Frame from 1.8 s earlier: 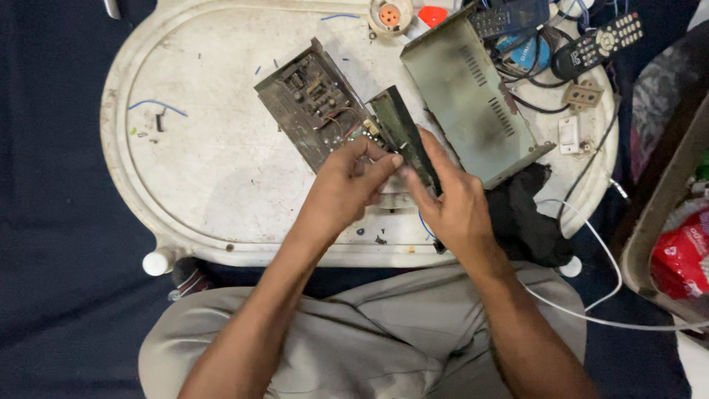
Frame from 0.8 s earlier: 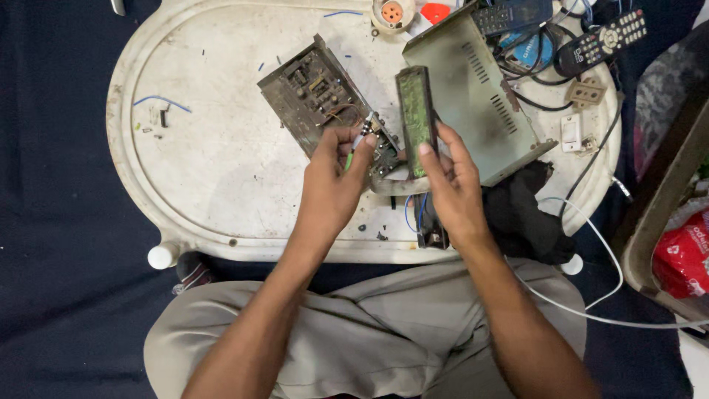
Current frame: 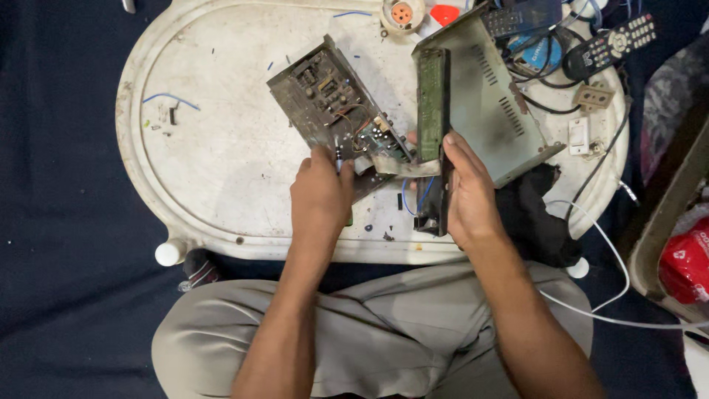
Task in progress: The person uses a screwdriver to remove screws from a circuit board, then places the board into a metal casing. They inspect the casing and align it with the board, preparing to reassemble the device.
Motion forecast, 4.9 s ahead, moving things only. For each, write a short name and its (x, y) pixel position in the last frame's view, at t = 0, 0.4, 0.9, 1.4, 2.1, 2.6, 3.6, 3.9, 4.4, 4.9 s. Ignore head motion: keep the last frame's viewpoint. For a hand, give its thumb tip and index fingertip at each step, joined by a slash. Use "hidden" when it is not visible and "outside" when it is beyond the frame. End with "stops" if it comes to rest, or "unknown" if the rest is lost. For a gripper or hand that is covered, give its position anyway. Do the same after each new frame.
black front panel with green circuit strip: (433, 142) (436, 140) (438, 137) (444, 120) (460, 97) (406, 100) (372, 102) (364, 103) (344, 110) (327, 127)
green-handled screwdriver: (348, 213) (338, 217) hidden hidden (320, 207) stops
left hand: (348, 162)/(331, 161) (331, 176)/(308, 168) (345, 131)/(341, 137) (405, 144)/(399, 132) (442, 191)/(417, 168) (419, 176)/(406, 164) (380, 156)/(392, 152) (364, 124)/(335, 122) (339, 125)/(343, 132) (329, 111)/(333, 127)
right hand: (451, 137)/(425, 124) (453, 141)/(425, 126) (449, 142)/(427, 129) (455, 133)/(434, 117) (452, 128)/(458, 98) (441, 134)/(427, 106) (414, 156)/(406, 128) (407, 160)/(403, 130) (389, 173)/(387, 140) (367, 189)/(370, 154)

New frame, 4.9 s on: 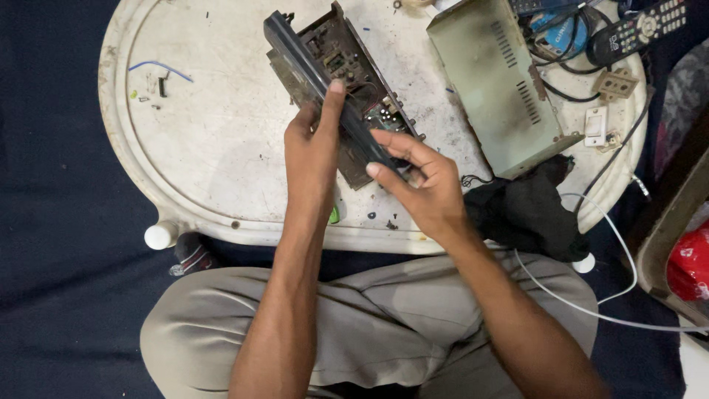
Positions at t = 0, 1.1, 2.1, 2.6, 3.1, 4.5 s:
black front panel with green circuit strip: (330, 102) (310, 125) (312, 119) (313, 118) (316, 121) (320, 103)
left hand: (334, 83)/(336, 102) (303, 101)/(316, 105) (315, 99)/(301, 104) (319, 98)/(293, 104) (319, 102)/(298, 99) (321, 79)/(304, 92)
right hand: (371, 172)/(375, 134) (375, 188)/(366, 159) (393, 157)/(398, 145) (391, 160)/(404, 159) (371, 179)/(417, 155) (393, 167)/(431, 127)

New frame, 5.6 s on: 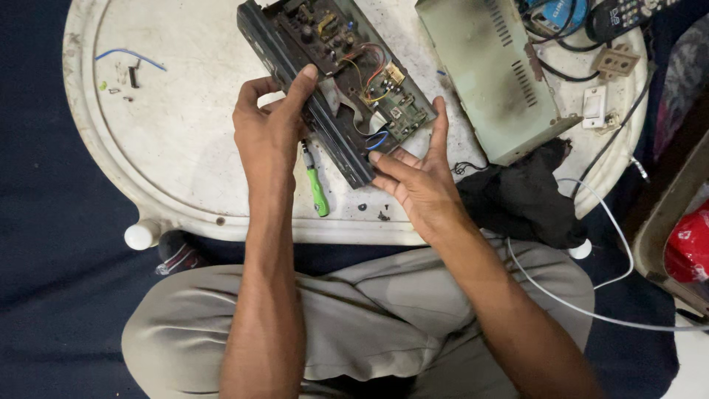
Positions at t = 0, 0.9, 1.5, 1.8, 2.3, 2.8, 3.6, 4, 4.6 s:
left hand: (310, 71)/(286, 84) (302, 75)/(306, 104) (302, 70)/(313, 95) (301, 64)/(314, 96) (294, 61)/(313, 84) (284, 63)/(304, 85) (291, 61)/(304, 85) (290, 60)/(302, 79) (294, 62)/(312, 76)
right hand: (379, 158)/(438, 100) (387, 150)/(449, 93) (387, 149)/(443, 90) (384, 150)/(438, 88) (395, 136)/(440, 85) (394, 135)/(444, 80) (385, 141)/(433, 81) (389, 143)/(435, 86) (385, 148)/(436, 87)

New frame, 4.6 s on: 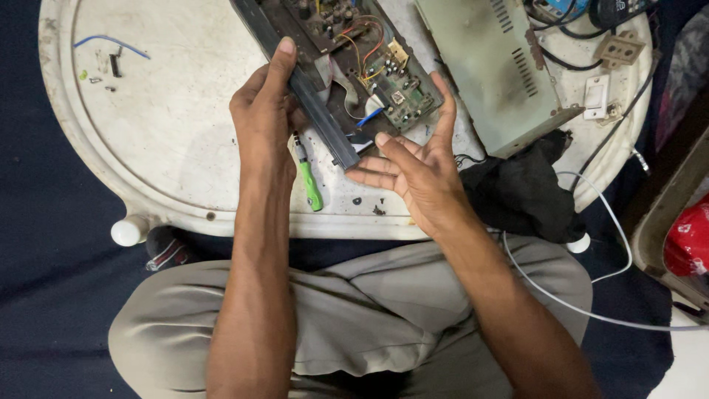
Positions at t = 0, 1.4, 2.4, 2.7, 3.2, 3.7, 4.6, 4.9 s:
open metal chassis with circuit boards: (354, 55) (352, 54) (336, 51) (348, 78) (351, 78) (355, 85) (432, 133) (432, 133)
black front panel with green circuit strip: (296, 80) (296, 77) (292, 83) (310, 117) (315, 118) (318, 125) (330, 179) (330, 179)
vented grey metal cover: (493, 58) (493, 58) (493, 58) (495, 49) (487, 52) (495, 46) (475, 4) outside
left hand: (286, 46)/(306, 62) (286, 38)/(289, 68) (287, 49)/(287, 83) (305, 91)/(301, 114) (308, 90)/(317, 108) (316, 103)/(298, 133) (449, 121)/(434, 81) (352, 76)/(349, 67)
right hand: (383, 139)/(436, 74) (377, 138)/(449, 71) (445, 130)/(466, 89) (479, 128)/(533, 91) (519, 124)/(561, 111) (554, 108)/(588, 93) (449, 141)/(514, 93) (457, 117)/(508, 83)

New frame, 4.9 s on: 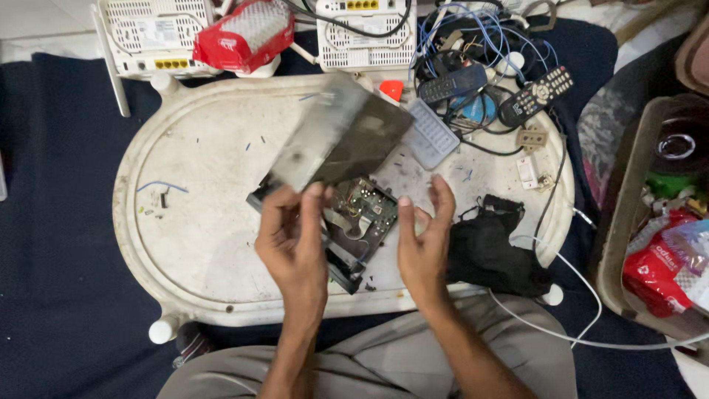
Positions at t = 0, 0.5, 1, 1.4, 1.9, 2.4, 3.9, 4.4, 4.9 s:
open metal chassis with circuit boards: (346, 205) (346, 205) (346, 205) (346, 205) (333, 210) (329, 206) (340, 200) (342, 200) (345, 199)
vented grey metal cover: (341, 135) (337, 158) (335, 196) (330, 197) (341, 192) (337, 193) (344, 192) stops
left hand: (314, 194)/(312, 189) (242, 183)/(254, 191) (261, 188)/(251, 196) (260, 177)/(236, 198) (276, 177)/(264, 190) (269, 174)/(262, 196) (282, 178)/(266, 188) stops
right hand: (404, 204)/(436, 178) (421, 193)/(406, 179) (391, 239)/(393, 233) (386, 235)/(396, 227) (400, 198)/(401, 182) (400, 197)/(409, 185) (405, 211)/(418, 205) (409, 207)/(412, 197) (407, 202)/(422, 177)

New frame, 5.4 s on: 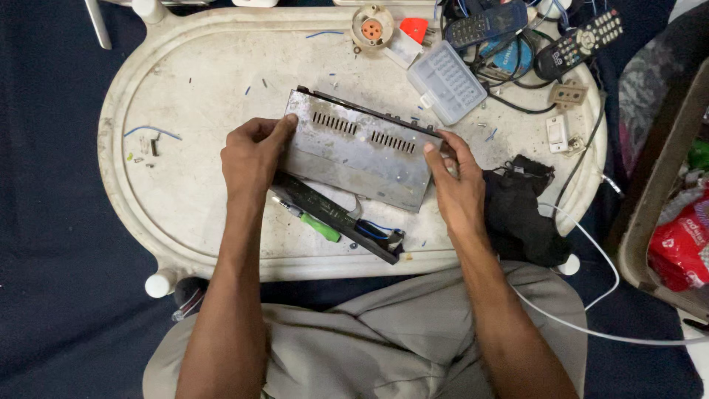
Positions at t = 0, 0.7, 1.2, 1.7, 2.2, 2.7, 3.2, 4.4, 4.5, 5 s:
open metal chassis with circuit boards: (360, 151) (358, 151) (333, 156) (336, 160) (338, 162) (339, 165) (344, 159) (325, 121) (325, 119) (344, 123)
black front panel with green circuit strip: (335, 216) (335, 216) (335, 216) (335, 216) (335, 216) (335, 216) (335, 216) (263, 152) (264, 148) (281, 146)
vented grey metal cover: (360, 151) (358, 151) (331, 156) (335, 160) (337, 162) (339, 164) (344, 156) (342, 113) (342, 111) (352, 114)
left hand: (291, 119)/(281, 131) (289, 112)/(278, 126) (412, 199)/(409, 126) (415, 228)/(412, 124) (393, 244)/(419, 139) (404, 237)/(411, 146) (408, 226)/(403, 175) (358, 161)/(333, 135) (352, 161)/(330, 133) (342, 159)/(332, 133)
right hand: (427, 149)/(437, 134) (432, 148)/(439, 132) (409, 164)/(420, 139) (406, 171)/(427, 138) (411, 167)/(425, 138) (409, 173)/(429, 135) (418, 157)/(436, 132) (389, 171)/(417, 111) (392, 175)/(420, 116) (395, 176)/(430, 114)

